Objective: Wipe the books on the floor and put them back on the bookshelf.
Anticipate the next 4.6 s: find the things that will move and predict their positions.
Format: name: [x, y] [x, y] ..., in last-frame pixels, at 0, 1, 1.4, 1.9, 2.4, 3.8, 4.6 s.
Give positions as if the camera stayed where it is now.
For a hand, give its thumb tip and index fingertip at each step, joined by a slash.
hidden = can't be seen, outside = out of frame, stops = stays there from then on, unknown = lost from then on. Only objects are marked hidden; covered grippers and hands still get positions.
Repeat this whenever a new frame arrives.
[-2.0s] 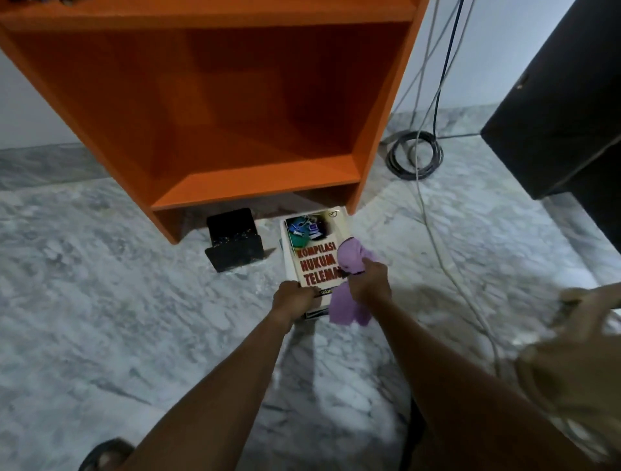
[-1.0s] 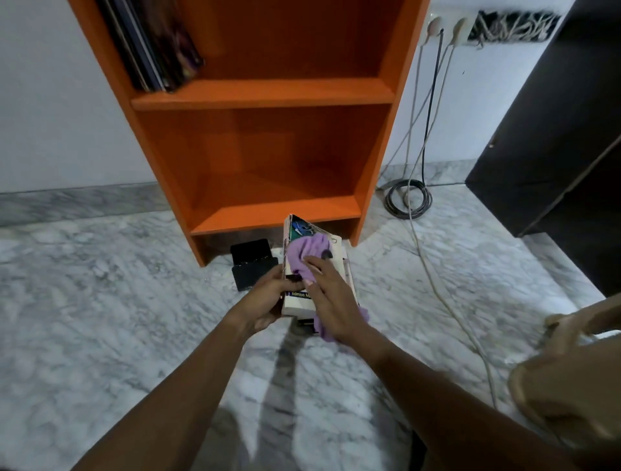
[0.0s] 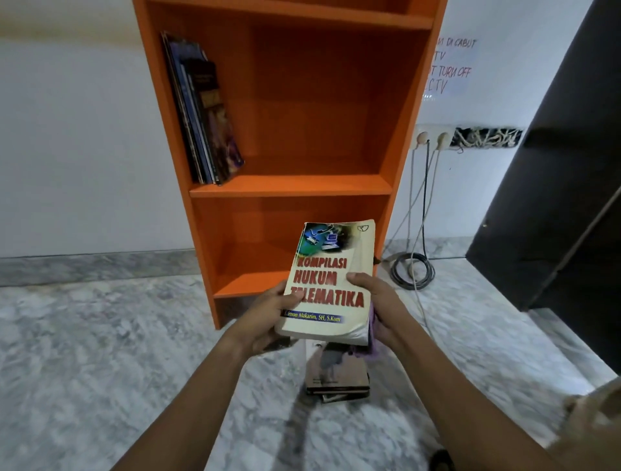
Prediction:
purple cloth: [373, 335] [352, 318] [346, 329] [298, 255] [340, 284] [279, 198] [316, 265]
cream 'Kompilasi Hukum Telematika' book: [329, 282] [302, 295] [290, 268] [274, 243] [283, 253] [224, 116] [229, 128]
left hand: [304, 296]/[309, 285] [264, 249]/[294, 246] [259, 234]/[255, 244] [284, 243]/[298, 241] [268, 242]/[278, 238] [231, 154]/[209, 151] [274, 255]/[268, 249]
right hand: [344, 278]/[338, 270] [340, 252]/[327, 277] [315, 286]/[314, 280] [288, 280]/[283, 249] [314, 225]/[311, 236] [270, 167]/[283, 152] [324, 252]/[329, 232]

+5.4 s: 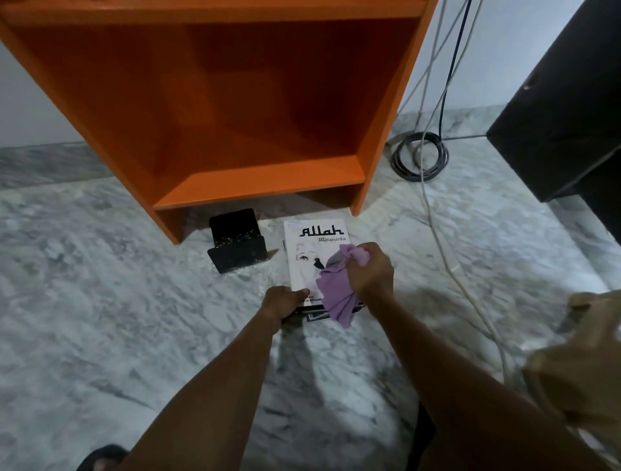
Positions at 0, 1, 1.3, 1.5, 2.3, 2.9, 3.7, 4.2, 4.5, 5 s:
purple cloth: [339, 284] [358, 161] [390, 145] [296, 136] [405, 277] [239, 216] [345, 268] [339, 242] [242, 229] [260, 187]
white 'Allah' book: [316, 260] [335, 244] [334, 241] [335, 208] [310, 146] [246, 159] [248, 191] [248, 159] [184, 162] [228, 146]
left hand: [310, 292]/[302, 302] [299, 319]/[315, 250] [296, 328]/[319, 247] [300, 284]/[318, 231] [248, 231]/[247, 173] [179, 145]/[239, 138] [124, 146]/[201, 135] [163, 152]/[159, 152] [200, 170]/[204, 184] [145, 130]/[182, 100]
right hand: [351, 259]/[354, 257] [358, 157]/[351, 154] [391, 137]/[377, 142] [296, 180]/[279, 174] [366, 191]/[348, 164] [211, 276]/[212, 198] [334, 185]/[315, 229] [309, 194]/[306, 180] [249, 264]/[240, 245] [212, 120]/[234, 58]

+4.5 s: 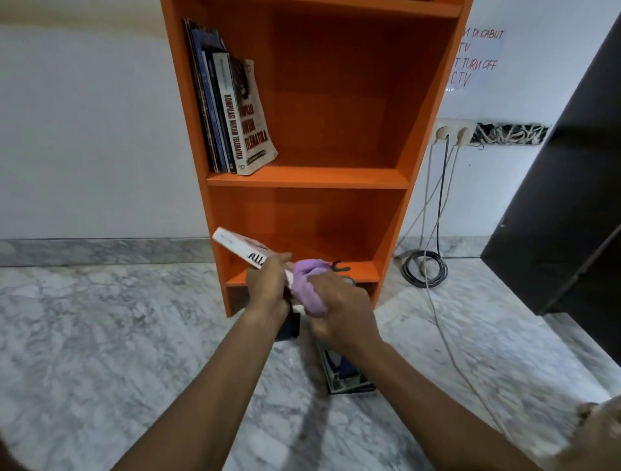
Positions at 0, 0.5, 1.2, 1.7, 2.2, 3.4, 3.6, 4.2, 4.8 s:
purple cloth: [310, 283] [324, 261] [329, 172] [302, 155] [297, 177] [368, 372] [369, 378] [357, 366] [346, 270]
white 'Allah' book: [254, 254] [290, 246] [277, 132] [249, 86] [254, 97] hidden hidden hidden [256, 118]
green 'Arbitrase Online' book: [344, 371] [344, 371] [344, 371] [344, 371] [344, 371] [345, 333] [345, 334] [351, 320] [334, 346]
left hand: [292, 253]/[288, 262] [287, 234]/[298, 224] [267, 182]/[264, 166] [254, 132]/[244, 129] [258, 140]/[238, 137] [344, 373]/[328, 381] [345, 370]/[327, 377] [341, 362]/[344, 340] [313, 359]/[329, 326]
right hand: [311, 302]/[307, 292] [311, 232]/[319, 210] [322, 126]/[333, 129] [294, 124]/[311, 111] [287, 148]/[299, 138] [369, 360]/[384, 350] [370, 371]/[371, 357] [360, 360]/[356, 348] [345, 273]/[343, 273]

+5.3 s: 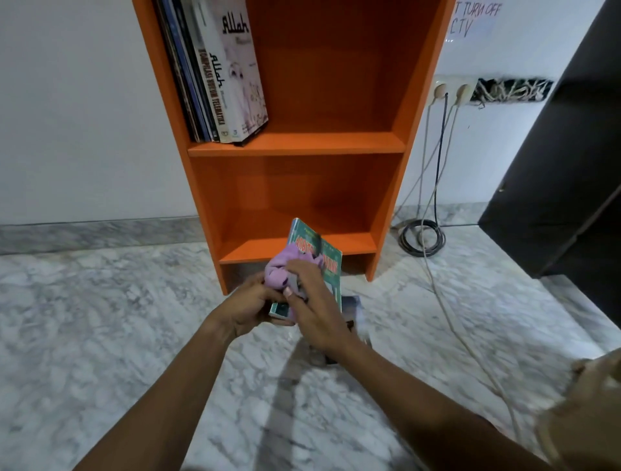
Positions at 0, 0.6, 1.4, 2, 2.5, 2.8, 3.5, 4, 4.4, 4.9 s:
purple cloth: [284, 269] [364, 289] [292, 257] [336, 256] [346, 268] [341, 256] [296, 262] [321, 242] [331, 183] [304, 92]
green 'Arbitrase Online' book: [312, 264] [320, 264] [289, 275] [304, 285] [298, 267] [282, 252] [233, 229] [275, 225] [273, 184] [249, 39]
left hand: [291, 300]/[302, 278] [298, 287]/[303, 251] [283, 232]/[307, 232] [275, 233]/[306, 236] [283, 210]/[305, 227] [271, 234]/[271, 227] [271, 220]/[270, 233] [273, 223]/[281, 213] [267, 216]/[265, 201] [259, 89]/[249, 76]
right hand: [287, 288]/[282, 272] [362, 260]/[345, 266] [275, 260]/[291, 218] [331, 237]/[329, 245] [321, 260]/[329, 252] [316, 254]/[323, 241] [300, 272]/[300, 273] [309, 218]/[302, 215] [318, 163]/[320, 166] [297, 69]/[306, 85]

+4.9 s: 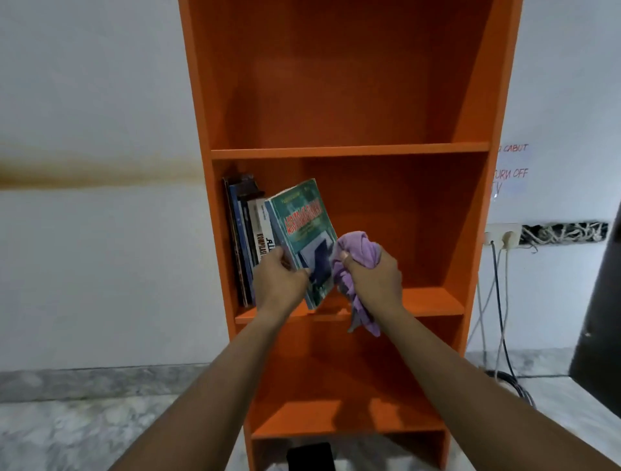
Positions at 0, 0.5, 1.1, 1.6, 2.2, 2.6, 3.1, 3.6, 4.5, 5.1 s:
purple cloth: [353, 272] [337, 304] [422, 461] outside outside [420, 441] outside outside outside outside
left hand: [309, 270]/[301, 261] [300, 275]/[286, 277] outside outside outside outside outside outside [343, 457]/outside [320, 457]/[354, 456]
right hand: [346, 253]/[355, 265] [333, 287]/[342, 297] [416, 429]/[419, 445] outside outside [423, 448]/[418, 424] outside [459, 454]/[441, 439] outside/[342, 452] outside/[379, 448]

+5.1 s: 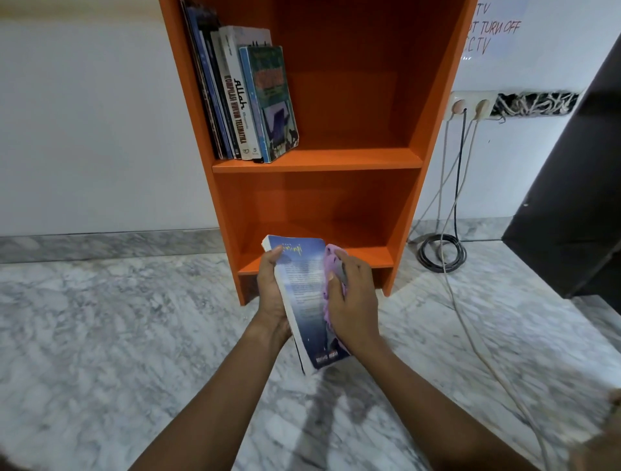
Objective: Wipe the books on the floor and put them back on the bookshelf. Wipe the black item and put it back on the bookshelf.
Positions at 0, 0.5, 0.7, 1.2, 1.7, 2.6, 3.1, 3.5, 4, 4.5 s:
purple cloth: [335, 277] [315, 301] [295, 303] [350, 319] [350, 312] [366, 222] [365, 124] [330, 140] [317, 152] [318, 181]
blue 'Sang Pemimpi' book: [307, 301] [282, 278] [269, 269] [281, 276] [314, 253] [313, 244] [318, 141] [271, 75] [274, 96] [274, 103]
left hand: [287, 247]/[314, 251] [257, 238]/[296, 247] [251, 236]/[281, 245] [255, 233]/[287, 231] [287, 231]/[267, 243] [291, 211]/[316, 219] [298, 167]/[288, 162] [268, 104]/[264, 114] [274, 131]/[259, 136] [279, 185]/[273, 192]
right hand: [334, 274]/[334, 250] [314, 288]/[304, 279] [294, 301]/[283, 290] [339, 282]/[337, 284] [333, 274]/[339, 273] [344, 207]/[349, 197] [351, 103]/[361, 95] [320, 119]/[327, 112] [308, 131]/[314, 125] [310, 159]/[317, 159]

